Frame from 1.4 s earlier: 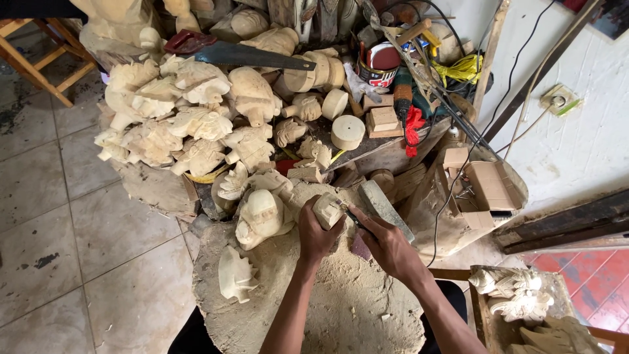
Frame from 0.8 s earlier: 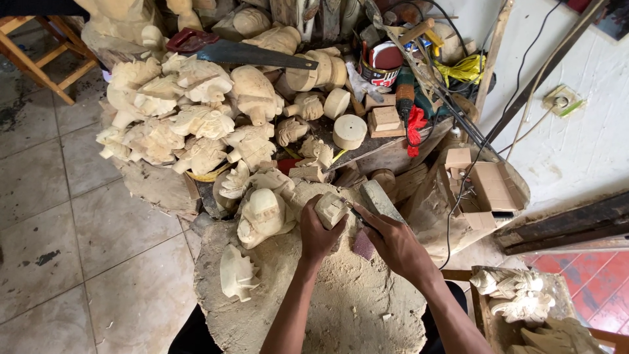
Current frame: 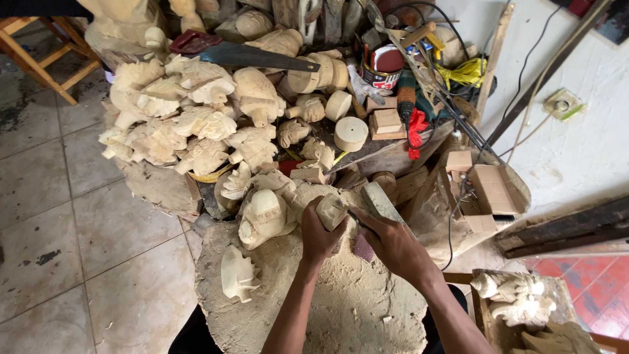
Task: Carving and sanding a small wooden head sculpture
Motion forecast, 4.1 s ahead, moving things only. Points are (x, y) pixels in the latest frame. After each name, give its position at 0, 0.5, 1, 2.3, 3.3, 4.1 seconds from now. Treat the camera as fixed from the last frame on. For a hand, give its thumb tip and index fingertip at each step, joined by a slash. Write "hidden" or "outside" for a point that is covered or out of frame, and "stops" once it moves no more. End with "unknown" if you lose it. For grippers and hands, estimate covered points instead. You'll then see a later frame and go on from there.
black corded rotary carving tool: (357, 218) (359, 215) (358, 217) (364, 217) (361, 216) (356, 239)
right hand: (364, 235)/(352, 215) (364, 224)/(349, 203) (367, 227)/(349, 207) (370, 229)/(358, 205) (366, 227)/(355, 204) (355, 248)/(348, 219)

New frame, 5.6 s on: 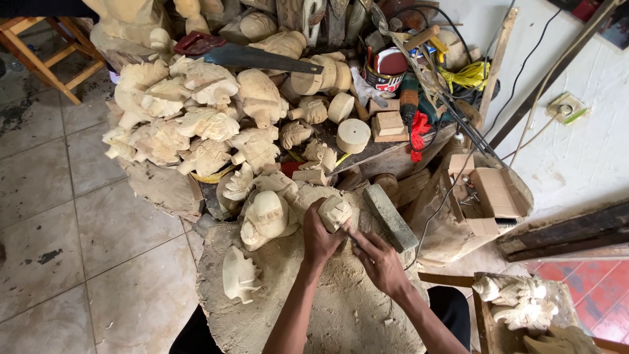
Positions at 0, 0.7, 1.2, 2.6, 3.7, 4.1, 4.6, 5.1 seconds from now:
small wooden head sculpture: (335, 215) (334, 216) (336, 216) (335, 216) (339, 219) (330, 225) stops
black corded rotary carving tool: (356, 241) (360, 234) (359, 242) (362, 240) (374, 223) (370, 228) (360, 231) (363, 224)
left hand: (351, 225)/(325, 205) (350, 221)/(324, 200) (352, 222)/(326, 200) (344, 234)/(326, 195) (347, 233)/(319, 192) (339, 223)/(311, 188) (335, 238)/(317, 195) (346, 229)/(321, 183)
right hand: (357, 251)/(351, 230) (362, 243)/(360, 220) (358, 248)/(354, 227) (363, 244)/(357, 223) (371, 232)/(369, 208) (368, 236)/(365, 213) (359, 241)/(353, 222) (363, 233)/(356, 214)

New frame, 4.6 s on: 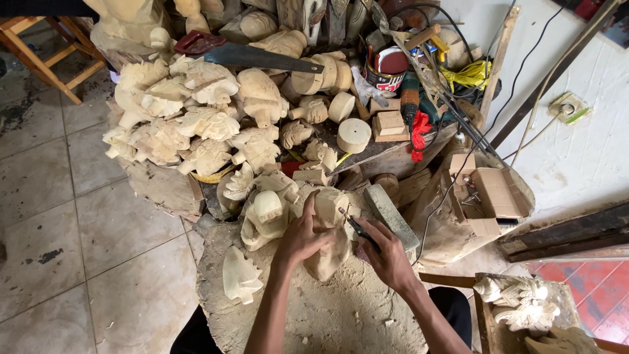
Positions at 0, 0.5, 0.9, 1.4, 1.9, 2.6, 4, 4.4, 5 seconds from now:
small wooden head sculpture: (329, 230) (332, 230) (331, 228) (331, 227) (334, 226) (335, 226) (336, 226) (338, 227) (347, 229)
black corded rotary carving tool: (361, 231) (364, 224) (357, 220) (353, 217) (359, 217) (359, 210) (361, 203) (359, 208) (369, 227)
left hand: (336, 239)/(318, 195) (347, 229)/(322, 183) (337, 230)/(322, 183) (340, 226)/(322, 182) (340, 225)/(323, 182) (342, 224)/(325, 180) (347, 226)/(326, 179) (347, 227)/(327, 181) (363, 237)/(328, 192)
right hand: (360, 242)/(354, 222) (364, 233)/(357, 214) (361, 228)/(355, 213) (363, 228)/(352, 215) (366, 229)/(355, 213) (365, 221)/(356, 211) (360, 211)/(345, 207) (364, 223)/(353, 205) (372, 239)/(372, 219)

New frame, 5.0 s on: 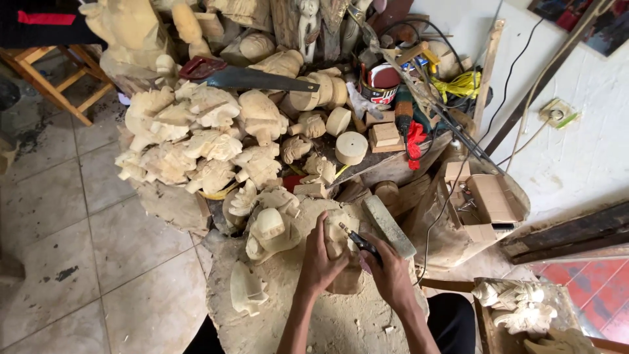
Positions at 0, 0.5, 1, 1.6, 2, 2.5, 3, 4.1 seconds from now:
left hand: (356, 253)/(322, 211) (356, 256)/(328, 219) (351, 255)/(322, 218) (355, 254)/(323, 219) (353, 255)/(323, 218) (346, 253)/(321, 216) (343, 256)/(318, 213) (348, 255)/(325, 216)

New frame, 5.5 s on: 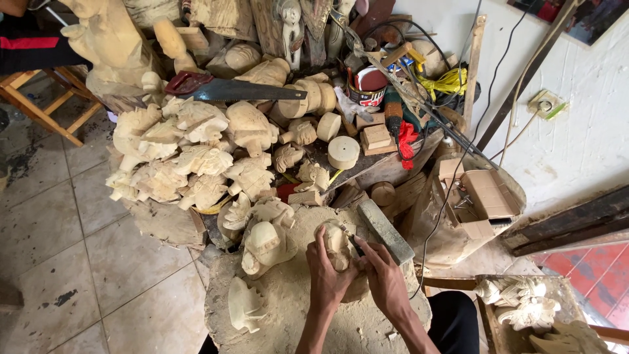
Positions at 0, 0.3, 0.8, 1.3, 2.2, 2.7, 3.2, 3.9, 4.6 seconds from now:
left hand: (360, 261)/(322, 227) (355, 264)/(320, 226) (360, 263)/(320, 226) (356, 260)/(320, 224) (358, 259)/(322, 223) (357, 259)/(322, 224) (360, 261)/(323, 223) (358, 260)/(323, 225) (349, 269)/(320, 223)

